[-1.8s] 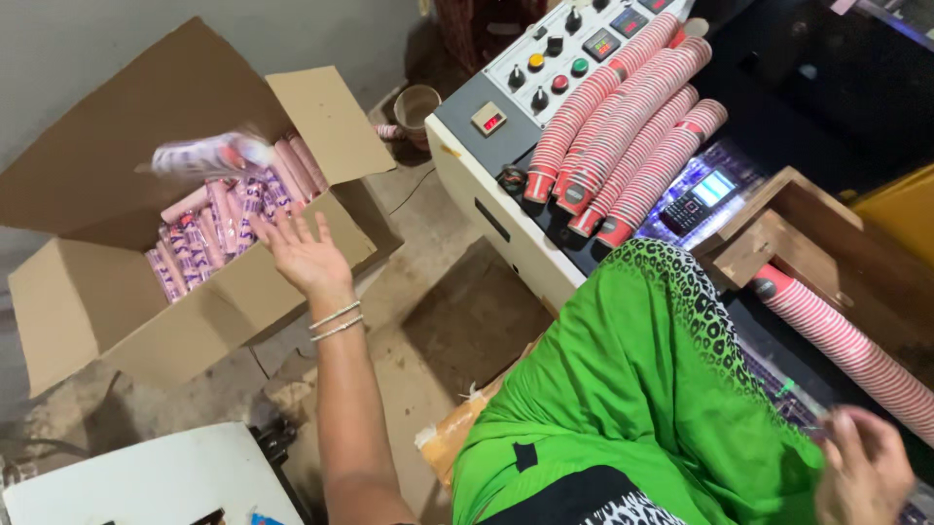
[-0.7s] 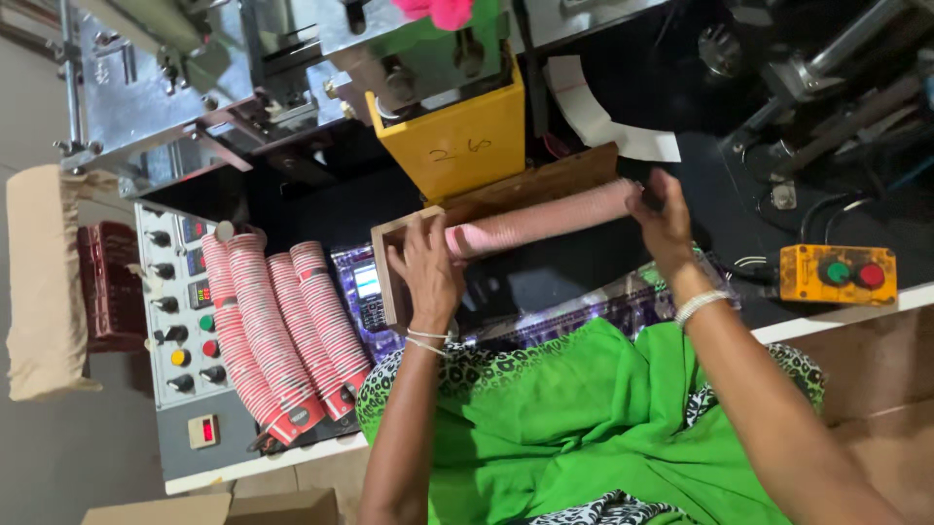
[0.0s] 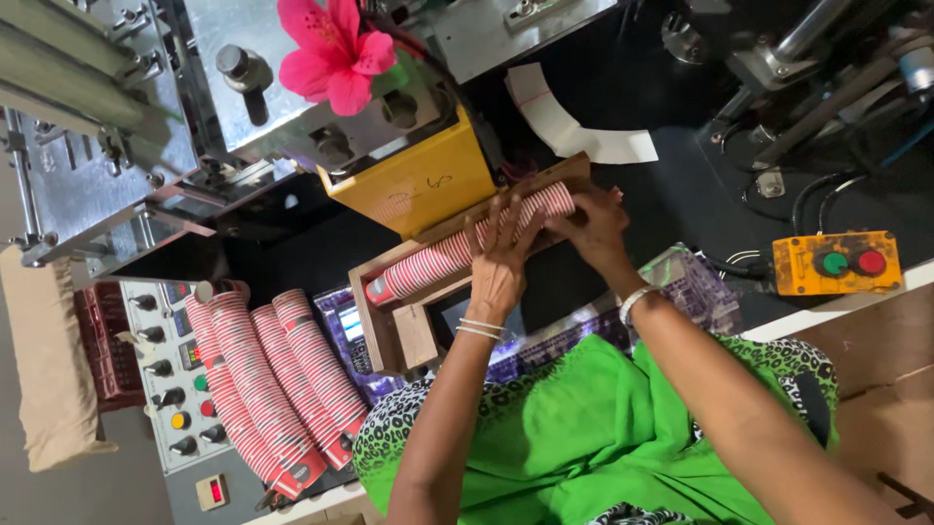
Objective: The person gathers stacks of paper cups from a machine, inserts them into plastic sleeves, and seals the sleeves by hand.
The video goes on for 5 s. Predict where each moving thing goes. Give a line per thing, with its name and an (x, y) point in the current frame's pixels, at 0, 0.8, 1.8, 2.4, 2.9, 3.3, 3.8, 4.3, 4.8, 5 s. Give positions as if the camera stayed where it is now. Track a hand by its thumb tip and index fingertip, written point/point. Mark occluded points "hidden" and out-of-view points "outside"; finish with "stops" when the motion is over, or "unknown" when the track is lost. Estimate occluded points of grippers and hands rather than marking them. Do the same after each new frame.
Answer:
short stack of red striped cups: hidden (468, 311) (489, 287) hidden hidden hidden hidden hidden hidden hidden
long stack of red striped cups: hidden outside (705, 113) (576, 267) (555, 286) stops
clear purple-printed plastic sleeve: hidden hidden hidden hidden hidden hidden hidden (617, 340) (607, 384) (621, 408)
left hand: (509, 251)/(539, 210) (489, 325)/(452, 280) (495, 317)/(482, 267) (506, 337)/(495, 319) (554, 387)/(576, 356) (524, 356)/(508, 335) (556, 404)/(558, 401) (561, 402)/(571, 375) (613, 399)/(606, 373) (629, 440)/(613, 395)
right hand: (546, 220)/(563, 204) outside (571, 229)/(599, 168) (665, 241)/(699, 217) (677, 232)/(731, 186) (628, 264)/(655, 233) (643, 285)/(679, 239) (666, 329)/(674, 312) (629, 413)/(633, 408) (645, 425)/(648, 420)

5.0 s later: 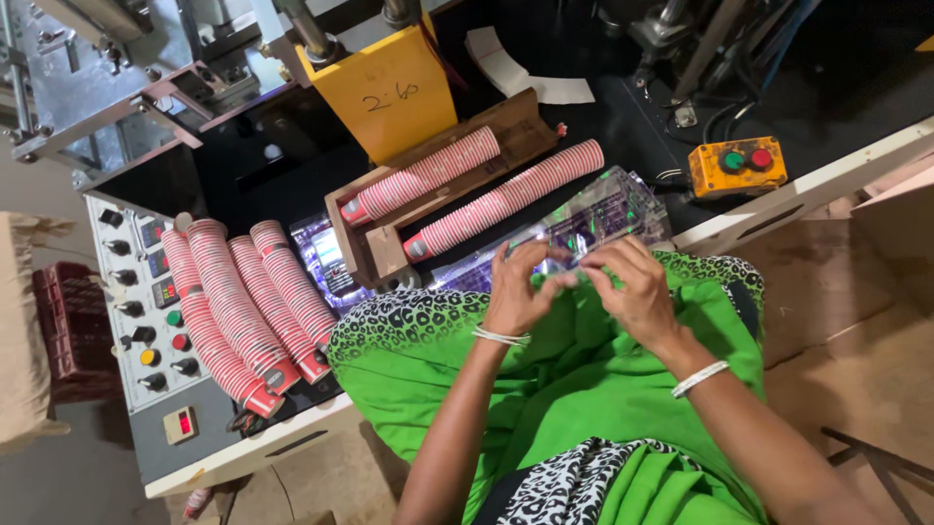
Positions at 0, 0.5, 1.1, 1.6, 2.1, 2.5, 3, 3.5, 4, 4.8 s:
long stack of red striped cups: (420, 175) (420, 175) (420, 175) (420, 175) (439, 177) (489, 206) (558, 338) (573, 357) (588, 342) (556, 259)
clear purple-printed plastic sleeve: (566, 260) (546, 266) (527, 279) (531, 255) (419, 247) (426, 249) (473, 262) (538, 259) (518, 197) (538, 264)
left hand: (576, 290)/(561, 255) (546, 282)/(531, 279) (527, 294)/(524, 273) (515, 271)/(516, 261) (387, 208)/(377, 216) (391, 201)/(388, 207) (481, 245)/(473, 238) (501, 247)/(502, 236) (602, 299)/(593, 286) (620, 311)/(610, 292)
right hand: (586, 267)/(588, 259) (561, 284)/(578, 285) (540, 285)/(536, 269) (541, 235)/(540, 229) (485, 176)/(483, 147) (530, 198)/(525, 207) (523, 264)/(523, 246) (571, 324)/(536, 300) (591, 248)/(586, 235) (651, 347)/(617, 320)

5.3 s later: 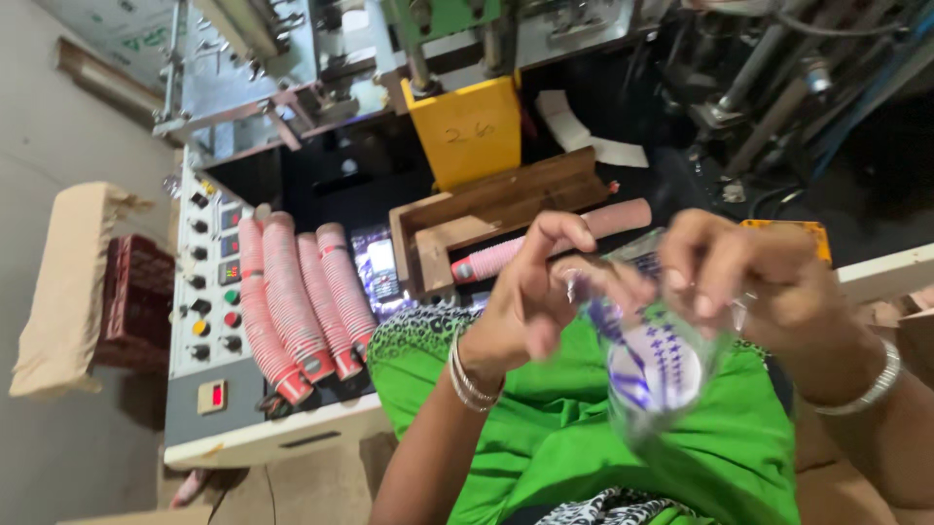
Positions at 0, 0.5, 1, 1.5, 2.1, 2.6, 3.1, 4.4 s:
long stack of red striped cups: (652, 372) (664, 317) (726, 386) (640, 336) (631, 364) (602, 338) (559, 372) hidden
clear purple-printed plastic sleeve: (652, 357) (645, 312) (695, 372) (622, 323) (617, 361) (599, 338) (567, 367) hidden
left hand: (564, 312)/(586, 265) (581, 266)/(591, 249) (667, 434)/(670, 457) (557, 266)/(583, 307) (638, 329)/(641, 323) (601, 309)/(589, 304) (561, 308)/(564, 296) (398, 338)/(378, 314)
right hand: (713, 305)/(710, 316) (732, 305)/(694, 272) (701, 299)/(700, 278) (679, 270)/(681, 266) (642, 314)/(635, 293) (595, 366)/(604, 279) (596, 311)/(596, 277) (635, 228)/(642, 212)

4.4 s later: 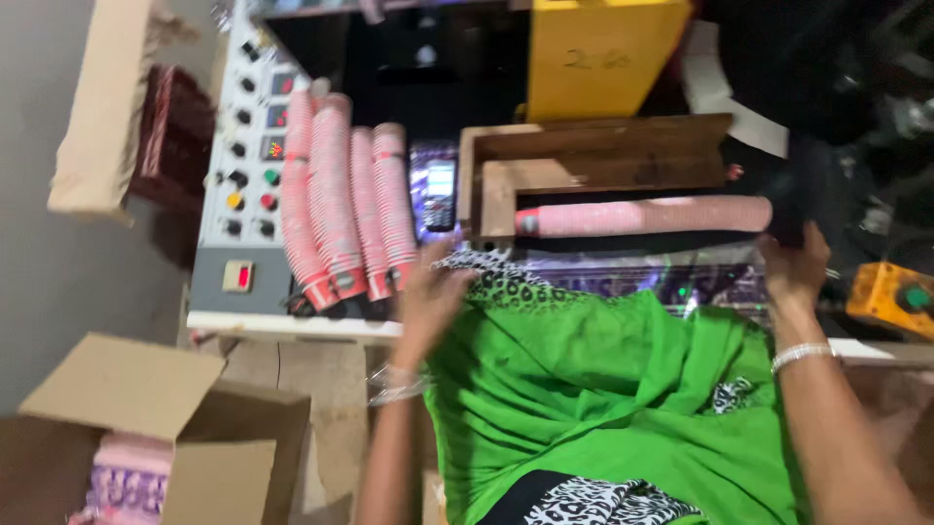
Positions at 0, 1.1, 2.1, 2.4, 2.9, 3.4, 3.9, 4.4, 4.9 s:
long stack of red striped cups: (644, 217) (628, 195) (578, 168) stops
clear purple-printed plastic sleeve: hidden hidden hidden hidden (727, 291) (719, 283) (699, 271) (692, 281) (683, 271)
short stack of red striped cups: hidden hidden (751, 182) (709, 208) (580, 223) stops
left hand: (466, 280)/(451, 248) (579, 199)/(581, 135) (653, 176)/(691, 138) (635, 280)/(645, 269) (640, 331)/(678, 294) (687, 281)/(688, 255) (690, 258)/(689, 249) (687, 260)/(687, 252) (685, 243)/(673, 238)
right hand: (763, 236)/(779, 221) (738, 178)/(782, 143) (753, 199)/(773, 156) (745, 209)/(807, 206) (727, 287)/(778, 269) (726, 308)/(730, 308) (707, 274)/(730, 270) (709, 267)/(713, 268) (703, 256)/(719, 276)

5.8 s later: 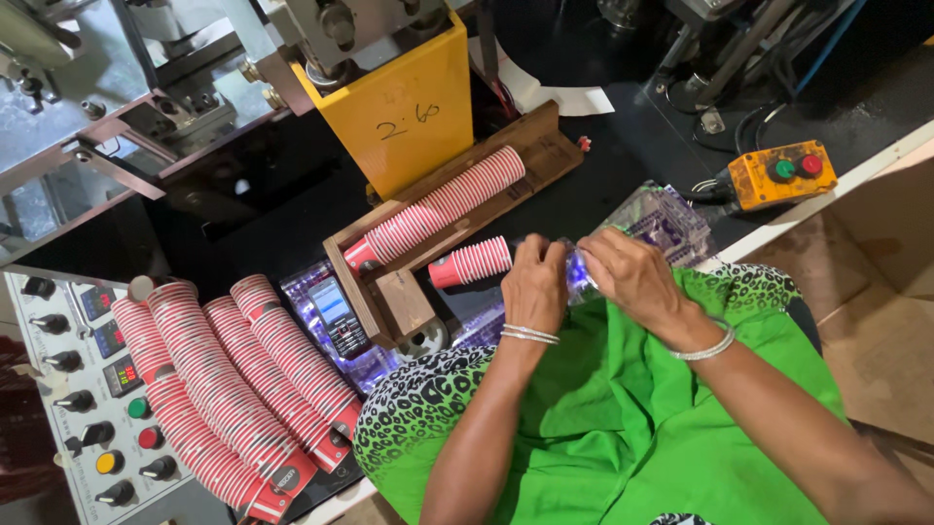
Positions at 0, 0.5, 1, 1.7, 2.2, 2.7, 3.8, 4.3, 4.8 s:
long stack of red striped cups: (435, 210) (435, 210) (463, 200) (653, 403) (681, 436) (663, 393) (728, 410) (800, 386) (848, 414)
clear purple-printed plastic sleeve: (578, 271) (536, 278) (453, 278) (576, 322) (762, 329) (681, 317) (882, 472) outside outside
left hand: (562, 259)/(564, 250) (505, 238)/(499, 244) (402, 237)/(387, 244) (536, 284)/(517, 294) (821, 407)/(839, 396) (749, 444)/(744, 443) (843, 425)/(795, 398) (797, 425)/(776, 363) outside
right hand: (589, 259)/(584, 247) (588, 303)/(586, 309) (539, 205)/(540, 160) (685, 361)/(640, 331) (743, 410)/(689, 360) (675, 381)/(657, 373) outside (925, 380)/outside outside

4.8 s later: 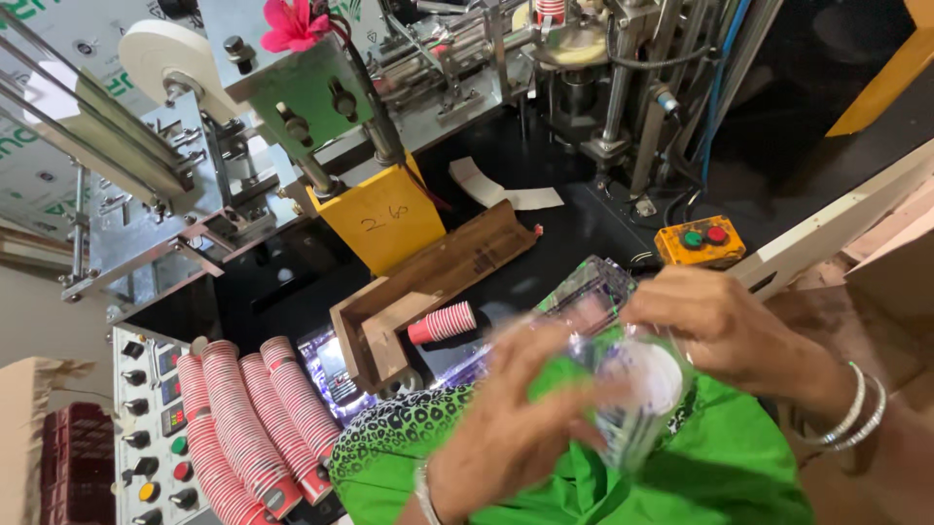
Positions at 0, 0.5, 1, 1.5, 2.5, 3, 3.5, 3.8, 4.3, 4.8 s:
long stack of red striped cups: (639, 397) (638, 396) (574, 309) (549, 381) (524, 431) (498, 378) outside hidden hidden hidden
clear purple-printed plastic sleeve: (635, 388) (632, 386) (573, 302) (548, 376) (523, 422) (498, 371) outside hidden hidden hidden
short stack of red striped cups: (442, 322) (442, 322) (442, 322) (442, 322) (442, 322) (442, 322) (442, 311) (381, 312) (356, 309) hidden
long stack of red striped cups: (302, 401) (302, 401) (302, 401) (302, 401) (302, 401) (302, 401) (302, 401) (302, 401) (302, 401) (308, 354)
left hand: (598, 454)/(623, 402) (605, 427)/(587, 470) (504, 263)/(540, 313) (554, 357)/(559, 355) (512, 382)/(494, 359) (454, 412)/(448, 365) outside outside (341, 501)/(354, 485) (326, 446)/(337, 441)
right hand: (634, 344)/(637, 325) (653, 324)/(652, 304) (620, 279)/(607, 265) (560, 339)/(545, 323) (529, 372)/(527, 359) (560, 332)/(552, 331) (462, 331)/(441, 292) (412, 315)/(386, 284) (363, 317)/(354, 290) (349, 293)/(344, 277)

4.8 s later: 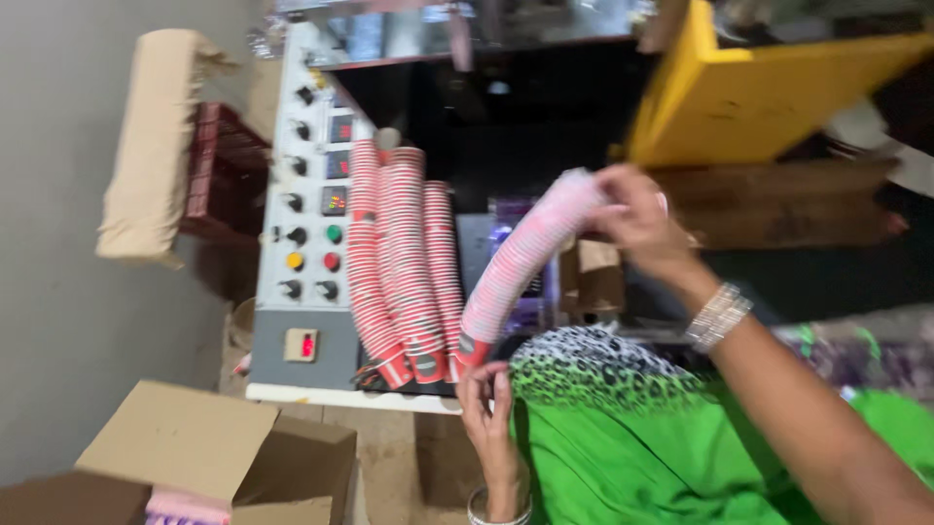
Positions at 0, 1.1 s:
long stack of red striped cups: (514, 262) (685, 227)
left hand: (496, 377)/(503, 371) (445, 427)/(436, 416)
right hand: (597, 215)/(601, 191) (421, 208)/(407, 159)

